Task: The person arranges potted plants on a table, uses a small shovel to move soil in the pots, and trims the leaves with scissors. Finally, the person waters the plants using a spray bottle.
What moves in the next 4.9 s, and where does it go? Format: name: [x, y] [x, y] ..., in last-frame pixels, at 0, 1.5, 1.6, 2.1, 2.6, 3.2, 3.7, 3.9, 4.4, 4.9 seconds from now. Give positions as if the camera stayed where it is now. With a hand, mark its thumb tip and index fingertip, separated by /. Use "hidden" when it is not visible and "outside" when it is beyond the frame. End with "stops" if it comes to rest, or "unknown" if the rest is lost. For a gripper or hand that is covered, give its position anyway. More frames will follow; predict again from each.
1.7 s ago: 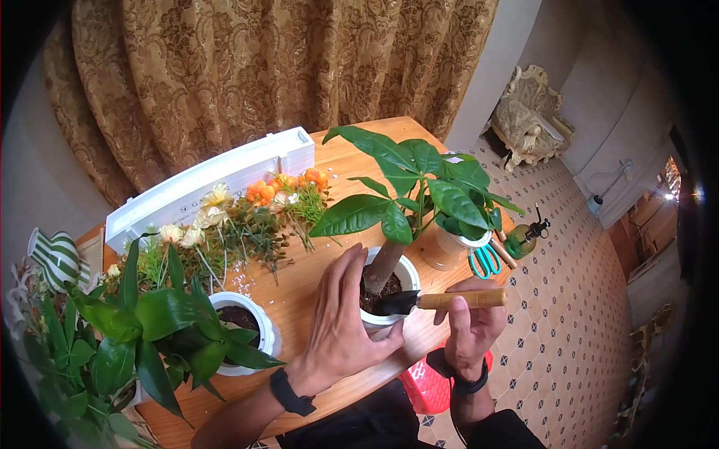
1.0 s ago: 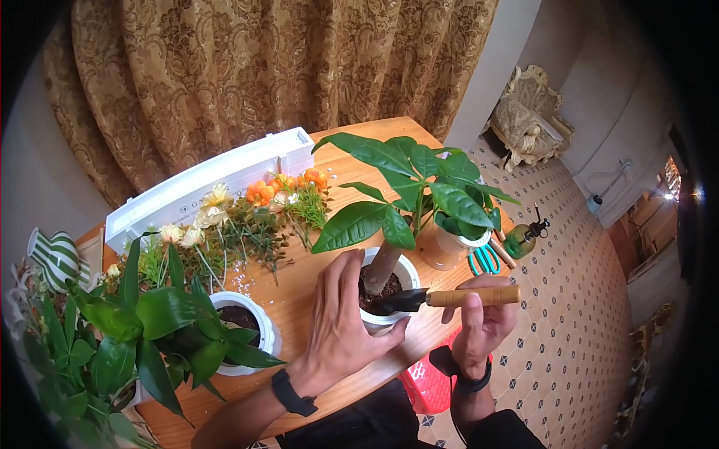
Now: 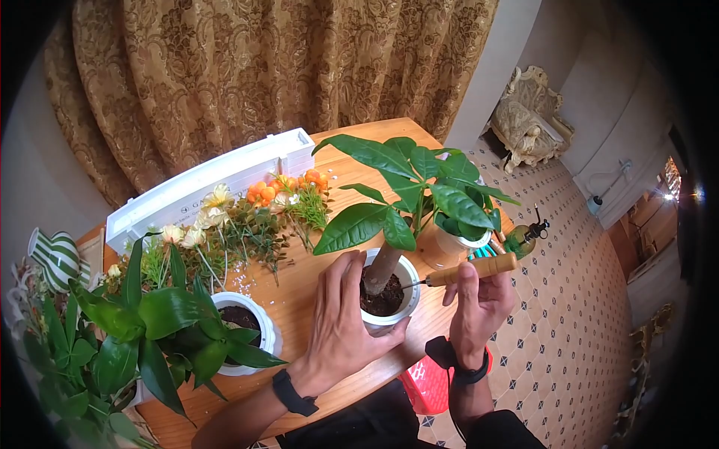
small shovel with wooden handle: [445, 277] [446, 292] [447, 292] [444, 295] [442, 293] [451, 291] [458, 293] [461, 290] [461, 289] [460, 296]
right hand: [466, 267]/[467, 256] [468, 285]/[466, 282] [468, 285]/[468, 281] [468, 290]/[468, 284] [466, 289]/[465, 283] [478, 283]/[475, 279] [491, 289]/[484, 280] [491, 283]/[488, 279] [490, 278]/[489, 284] [490, 294]/[485, 284]

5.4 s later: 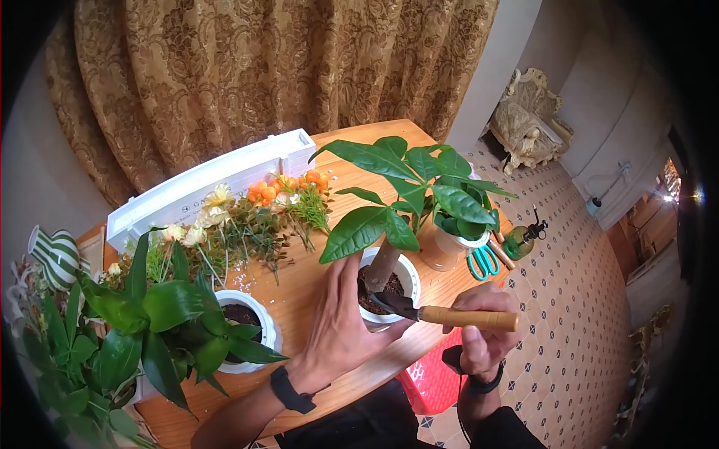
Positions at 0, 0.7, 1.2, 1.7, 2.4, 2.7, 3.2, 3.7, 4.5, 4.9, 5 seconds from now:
small shovel with wooden handle: [438, 315] [421, 315] [432, 317] [421, 312] [440, 320] [454, 312] [460, 286] [458, 285] [440, 296] stops
right hand: [459, 326]/[466, 305] [426, 325]/[438, 308] [445, 328]/[456, 311] [431, 323]/[439, 307] [455, 329]/[466, 314] [473, 322]/[483, 309] [494, 273]/[491, 274] [493, 268]/[491, 268] [457, 291]/[469, 293] stops

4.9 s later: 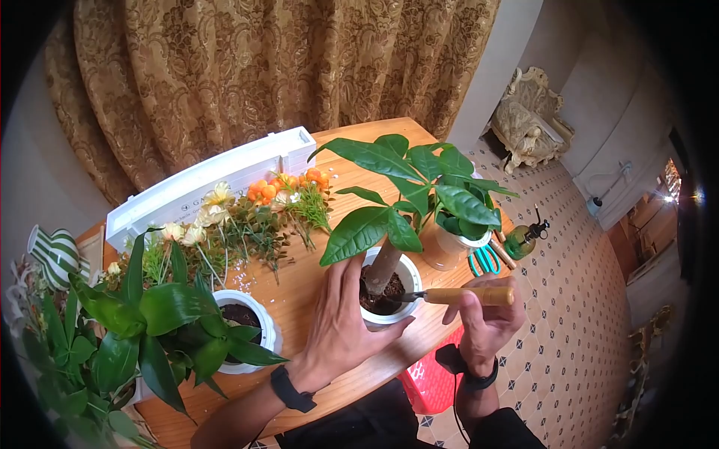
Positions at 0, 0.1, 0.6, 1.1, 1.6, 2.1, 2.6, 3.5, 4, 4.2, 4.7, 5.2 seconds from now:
right hand: [458, 292]/[474, 294] [460, 292]/[476, 295] [462, 292]/[477, 294] [462, 292]/[480, 286] [453, 294]/[484, 269] [460, 290]/[481, 281] [457, 290]/[475, 284] [465, 288]/[481, 288] [458, 292]/[473, 290] [458, 299]/[472, 295] stops

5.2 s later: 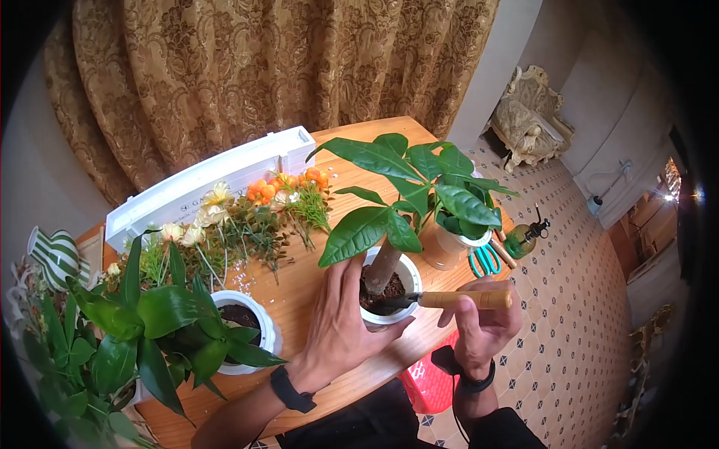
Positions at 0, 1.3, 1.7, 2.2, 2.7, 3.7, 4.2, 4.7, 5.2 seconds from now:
small shovel with wooden handle: [437, 300] [445, 300] [431, 303] [430, 303] [455, 300] [442, 296] [444, 297] [449, 295] [442, 296]
right hand: [454, 296]/[468, 295] [473, 292]/[482, 294] [450, 297]/[462, 300] [450, 298]/[463, 300] [483, 296]/[494, 295] [471, 293]/[478, 286] [468, 293]/[477, 291] [475, 290]/[482, 284] [462, 291]/[476, 286]

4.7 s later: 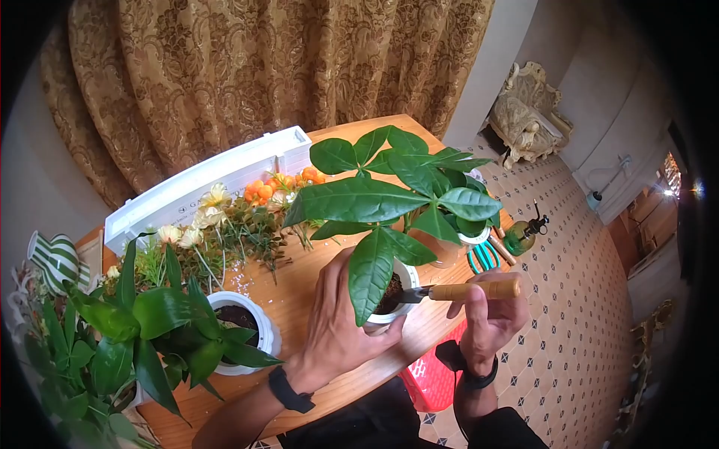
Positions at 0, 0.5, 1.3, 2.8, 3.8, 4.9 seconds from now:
small shovel with wooden handle: [446, 293] [440, 295] [449, 291] [430, 280] stops
right hand: [473, 289]/[479, 282] [459, 290]/[473, 284] [469, 286]/[483, 276] [427, 277]/[445, 262] [433, 276]/[441, 264] [435, 275]/[447, 263]

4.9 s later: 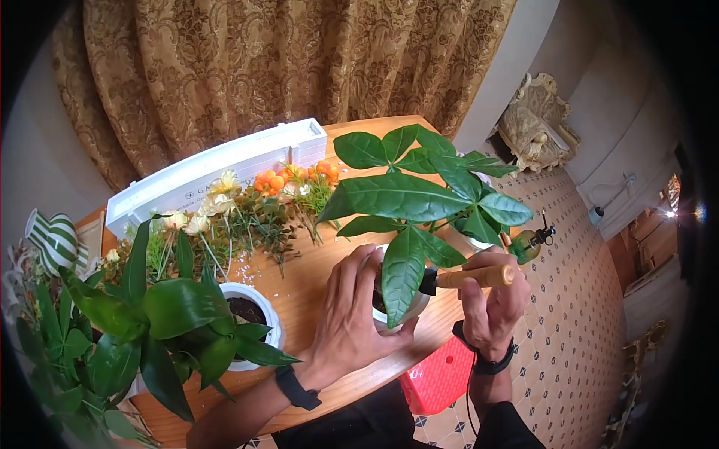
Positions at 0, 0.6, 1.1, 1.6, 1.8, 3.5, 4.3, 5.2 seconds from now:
right hand: [455, 277]/[467, 266] [451, 280]/[463, 266] [457, 282]/[470, 268] [451, 279]/[464, 265] [454, 278]/[466, 266] [450, 282]/[461, 270] [456, 283]/[469, 271] [467, 286]/[484, 271]

